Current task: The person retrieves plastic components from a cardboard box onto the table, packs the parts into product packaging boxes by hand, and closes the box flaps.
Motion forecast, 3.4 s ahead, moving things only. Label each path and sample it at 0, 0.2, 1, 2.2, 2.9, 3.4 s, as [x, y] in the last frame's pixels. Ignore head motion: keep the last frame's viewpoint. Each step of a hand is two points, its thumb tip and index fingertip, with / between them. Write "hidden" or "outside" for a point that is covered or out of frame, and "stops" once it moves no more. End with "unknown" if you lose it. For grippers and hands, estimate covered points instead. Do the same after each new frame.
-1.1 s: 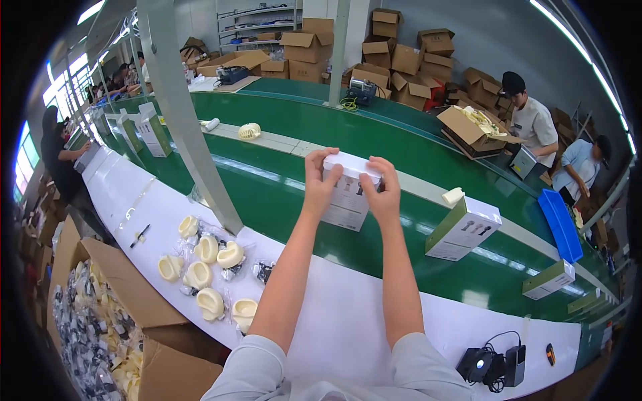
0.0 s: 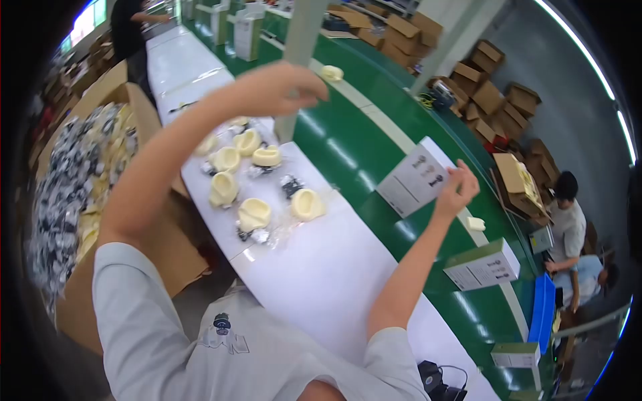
bagged cream plastic component: hidden hidden hidden [102, 205] [99, 124] [385, 171]
left hand: [309, 102]/[322, 97] [104, 82]/[106, 74] [104, 146]/[100, 158] [99, 202]/[108, 197] [86, 142]/[88, 148] [348, 177]/[349, 184]
right hand: [458, 169]/[455, 167] [491, 175]/[490, 170] [464, 240]/[449, 218] [455, 217]/[444, 218] [408, 209]/[418, 213] [388, 167]/[397, 138]

